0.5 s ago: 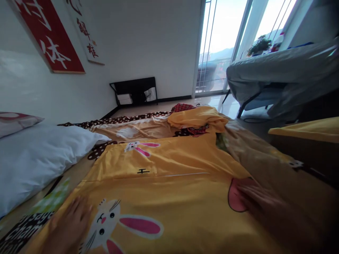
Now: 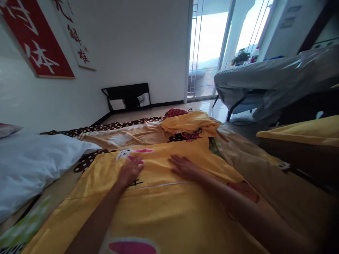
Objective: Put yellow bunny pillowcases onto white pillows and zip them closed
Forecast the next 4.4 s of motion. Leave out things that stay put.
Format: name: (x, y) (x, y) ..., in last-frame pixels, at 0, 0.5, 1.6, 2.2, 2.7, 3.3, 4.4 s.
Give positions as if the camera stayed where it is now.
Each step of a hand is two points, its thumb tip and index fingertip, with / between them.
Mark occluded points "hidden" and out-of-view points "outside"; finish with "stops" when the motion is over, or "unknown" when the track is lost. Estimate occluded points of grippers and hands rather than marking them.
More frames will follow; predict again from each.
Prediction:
yellow bunny pillowcase: (159, 198) (158, 191) (156, 194) (155, 193) (151, 192) (154, 191) (155, 189)
left hand: (140, 165)/(140, 158) (107, 158)/(105, 156) (108, 160)/(107, 157) (110, 161)/(108, 158) (113, 160)/(112, 157) (112, 161)/(112, 156) (143, 177)/(149, 166)
right hand: (174, 167)/(171, 158) (200, 145)/(199, 143) (198, 144)/(200, 138) (187, 139)/(190, 138) (179, 143)/(181, 143) (187, 150)/(186, 145) (192, 160)/(188, 154)

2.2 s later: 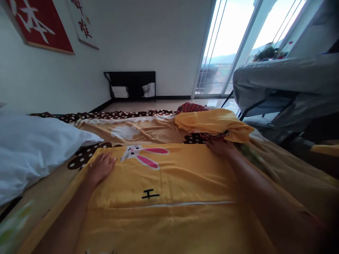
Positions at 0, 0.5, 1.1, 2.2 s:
left hand: (113, 159)/(109, 154) (117, 158)/(115, 153) (115, 160)/(114, 152) (160, 190)/(165, 174)
right hand: (206, 142)/(209, 140) (200, 146)/(200, 146) (208, 156)/(205, 148) (219, 171)/(211, 161)

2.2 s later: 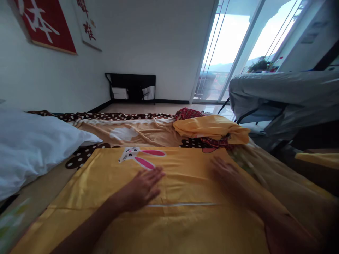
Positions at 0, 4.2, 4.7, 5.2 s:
white pillow with dark band: (32, 146) outside outside outside

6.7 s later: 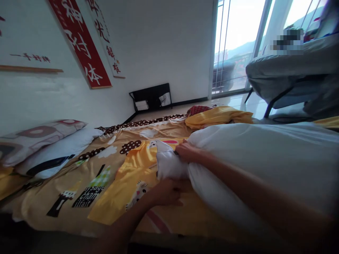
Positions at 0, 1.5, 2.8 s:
yellow bunny pillowcase: (148, 182) (157, 194) (162, 193)
white pillow with dark band: (262, 169) (251, 169) (262, 173)
left hand: (176, 195)/(181, 200) (151, 149)/(157, 149) (155, 162)/(160, 161)
right hand: (181, 153)/(179, 154) (153, 159)/(153, 154) (171, 186)/(161, 175)

